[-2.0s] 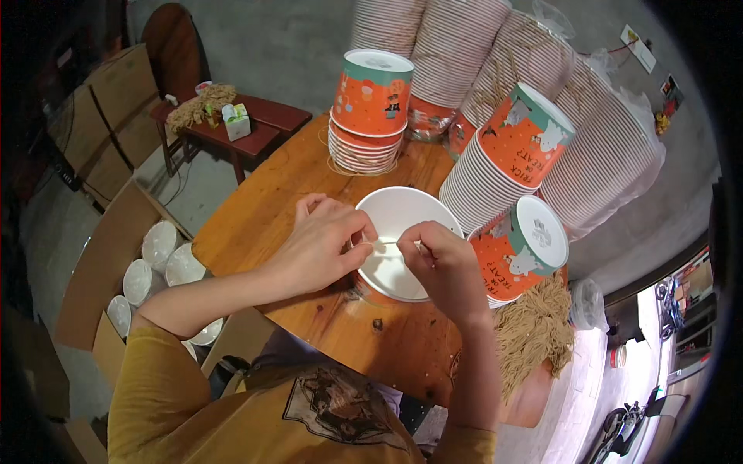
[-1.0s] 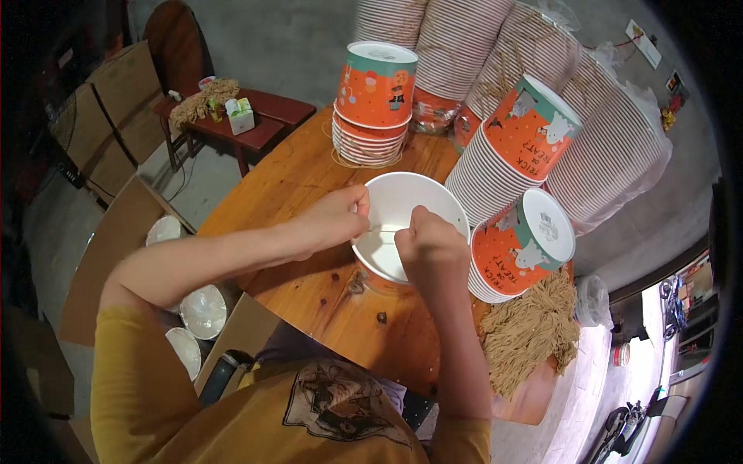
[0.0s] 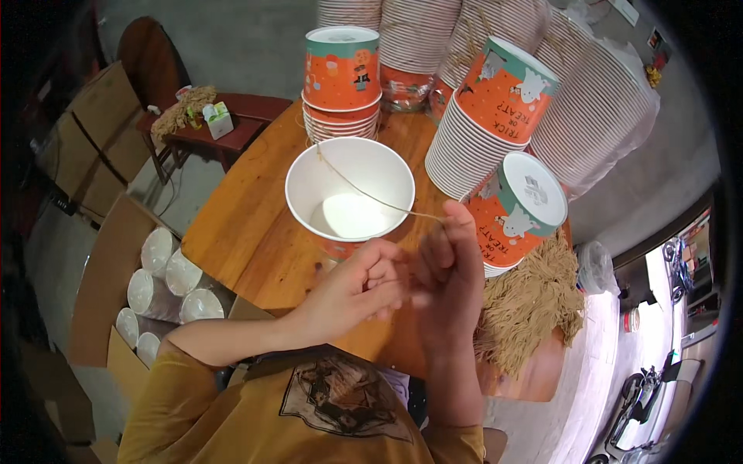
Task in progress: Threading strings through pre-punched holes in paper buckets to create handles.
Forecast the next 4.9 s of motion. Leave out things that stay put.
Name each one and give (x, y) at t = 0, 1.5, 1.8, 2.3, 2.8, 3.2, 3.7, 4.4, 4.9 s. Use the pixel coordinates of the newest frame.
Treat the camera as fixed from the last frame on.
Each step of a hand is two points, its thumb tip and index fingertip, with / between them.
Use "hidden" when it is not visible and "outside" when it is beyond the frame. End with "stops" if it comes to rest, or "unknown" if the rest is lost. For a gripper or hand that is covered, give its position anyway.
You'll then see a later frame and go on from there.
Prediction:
tan twine string: (375, 198) (395, 193) (396, 194) (393, 195) (393, 196) (387, 194) (387, 193) (402, 197) (405, 191)
left hand: (401, 290)/(406, 262) (397, 291)/(399, 250) (392, 286)/(409, 254) (380, 281)/(386, 267) (376, 262)/(378, 247) (371, 241)/(380, 220) (372, 239)/(386, 216) (381, 220)/(375, 217) (391, 216)/(398, 205)
right hand: (456, 223)/(447, 203) (427, 256)/(414, 233) (441, 262)/(413, 233) (400, 276)/(397, 258) (395, 265)/(395, 262) (390, 246)/(401, 242) (390, 240)/(400, 238) (398, 242)/(402, 237) (399, 214)/(398, 216)

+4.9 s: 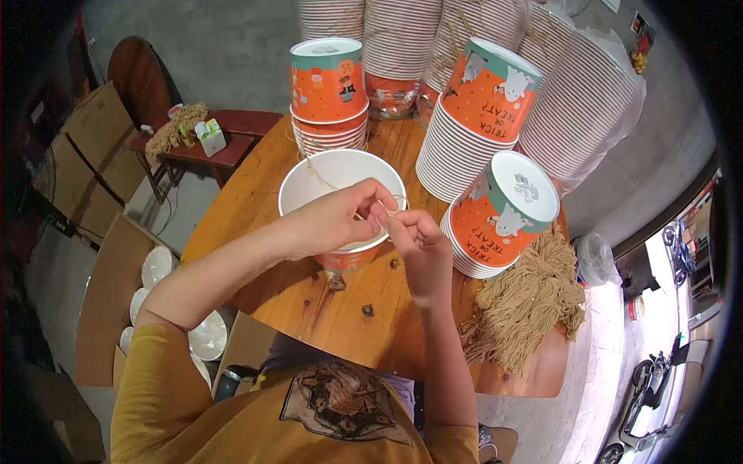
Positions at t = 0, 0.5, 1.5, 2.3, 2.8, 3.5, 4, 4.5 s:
orange Halloween paper bucket: (342, 206) (349, 208) (355, 208) (352, 210) (357, 196) stops
tan twine string: (395, 198) (402, 204) (408, 220) (398, 235) (359, 188) (405, 217) stops
left hand: (382, 224)/(388, 213) (392, 224)/(393, 225) (402, 233)/(404, 236) (391, 242)/(395, 233) (391, 254)/(417, 240) (378, 237)/(391, 224) (388, 237)/(384, 230) (383, 234)/(383, 227)
right hand: (390, 222)/(389, 224) (406, 233)/(409, 233) (403, 244)/(415, 243) (407, 253)/(408, 241) (402, 250)/(408, 243) (394, 246)/(400, 248) (399, 241)/(404, 242) (392, 250)/(400, 244)

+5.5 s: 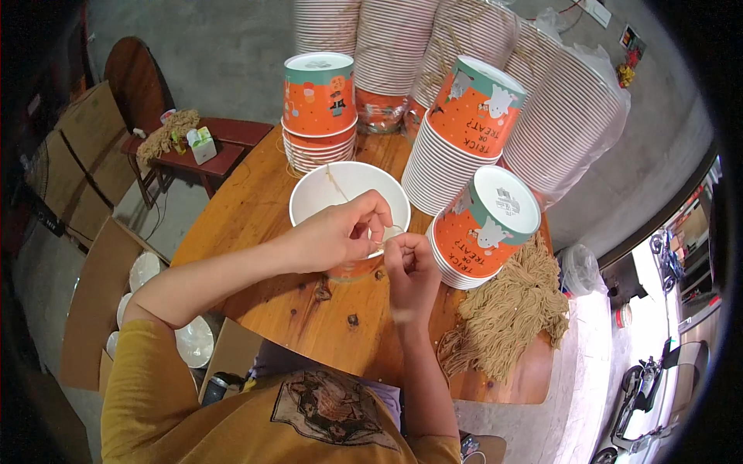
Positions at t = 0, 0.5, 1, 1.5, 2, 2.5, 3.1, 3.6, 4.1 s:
orange Halloween paper bucket: (349, 213) (349, 215) (350, 215) (350, 216) (351, 213) (352, 213) (348, 209) (356, 220) (360, 232)
tan twine string: (395, 227) (394, 225) (395, 227) (387, 233) (394, 232) (396, 232) (385, 225) (363, 248) (402, 218)
left hand: (375, 248)/(383, 228) (381, 246)/(386, 222) (378, 249)/(388, 224) (382, 244)/(386, 234) (378, 242)/(374, 241) (381, 242)/(374, 243) (372, 238)/(369, 232) (321, 262)/(331, 256) (344, 249)/(336, 244)
right hand: (388, 245)/(392, 246) (393, 252)/(396, 241) (392, 254)/(395, 245) (392, 253)/(397, 247) (401, 255)/(404, 254) (386, 258)/(398, 252) (388, 272)/(397, 268) (383, 245)/(386, 238) (366, 236)/(369, 237)

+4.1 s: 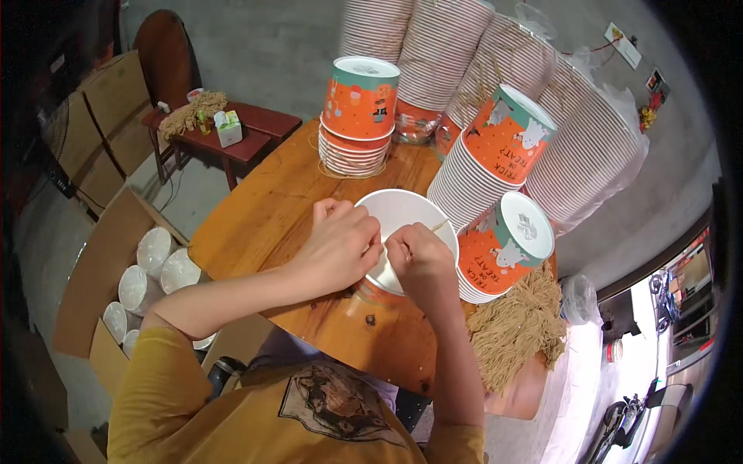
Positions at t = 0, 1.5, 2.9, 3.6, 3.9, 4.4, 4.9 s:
orange Halloween paper bucket: (404, 238) (360, 89) (367, 95) stops
orange Halloween paper bucket: (505, 242) (505, 242) (505, 235) (523, 222) (536, 227) (510, 236) (384, 241)
left hand: (377, 251)/(370, 245) (258, 180)/(265, 167) (453, 258)/(450, 239) (443, 239)/(444, 246) (459, 231)/(458, 229) (430, 276)/(447, 232) (342, 273)/(375, 259)
right hand: (398, 241)/(401, 243) (390, 130)/(382, 138) (522, 218)/(533, 224) (555, 202)/(567, 205) (579, 206)/(588, 215) (553, 301)/(551, 294) (430, 392)/(440, 387)

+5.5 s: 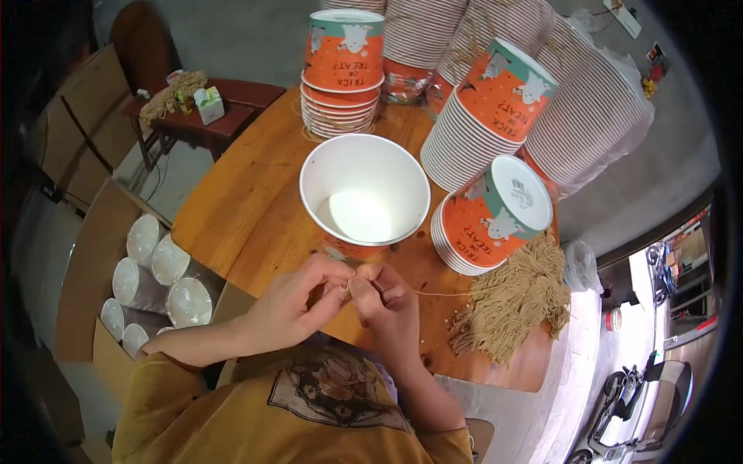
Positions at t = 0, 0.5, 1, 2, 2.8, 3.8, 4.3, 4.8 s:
tan twine string: (427, 293) (439, 313) (419, 259) (389, 236) (386, 233) (387, 259) (381, 257) (391, 235)
left hand: (343, 299)/(349, 269) (347, 282)/(371, 255) (384, 256)/(398, 227) (359, 230)/(370, 207) (365, 232)/(381, 207) (360, 272)/(368, 258) (371, 260)/(369, 251) (374, 237)/(382, 215)
right hand: (354, 283)/(354, 286) (362, 282)/(375, 258) (417, 266)/(420, 269) (384, 247)/(396, 245) (381, 244)/(392, 244) (385, 263)/(386, 266) (379, 260)/(382, 260) (384, 244)/(395, 247)

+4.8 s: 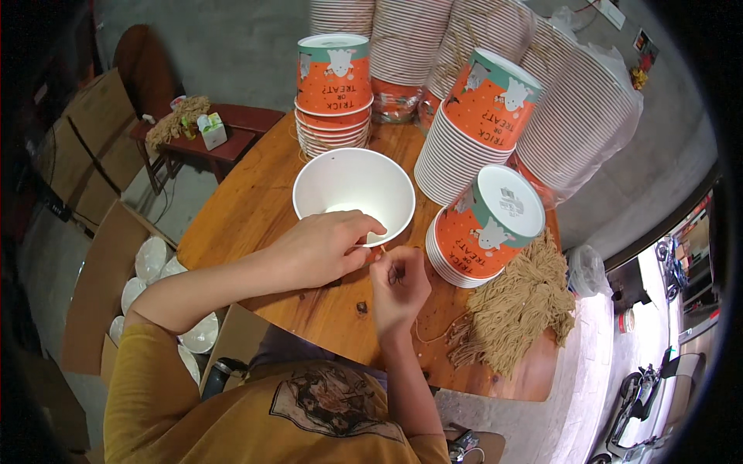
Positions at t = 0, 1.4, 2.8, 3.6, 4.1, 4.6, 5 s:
tan twine string: (384, 251) (391, 223) (406, 236) (407, 234) (391, 235) stops
left hand: (366, 252)/(374, 231) (381, 223)/(388, 212) (398, 235)/(395, 246) (384, 237)/(399, 224) (382, 240)/(405, 221) (384, 235)/(394, 226) (384, 240)/(384, 235)
right hand: (378, 259)/(388, 261) (391, 236)/(390, 235) (409, 244)/(416, 239) (428, 241)/(424, 231) (398, 237)/(402, 237) (395, 233)/(398, 234) (394, 232)/(396, 234)

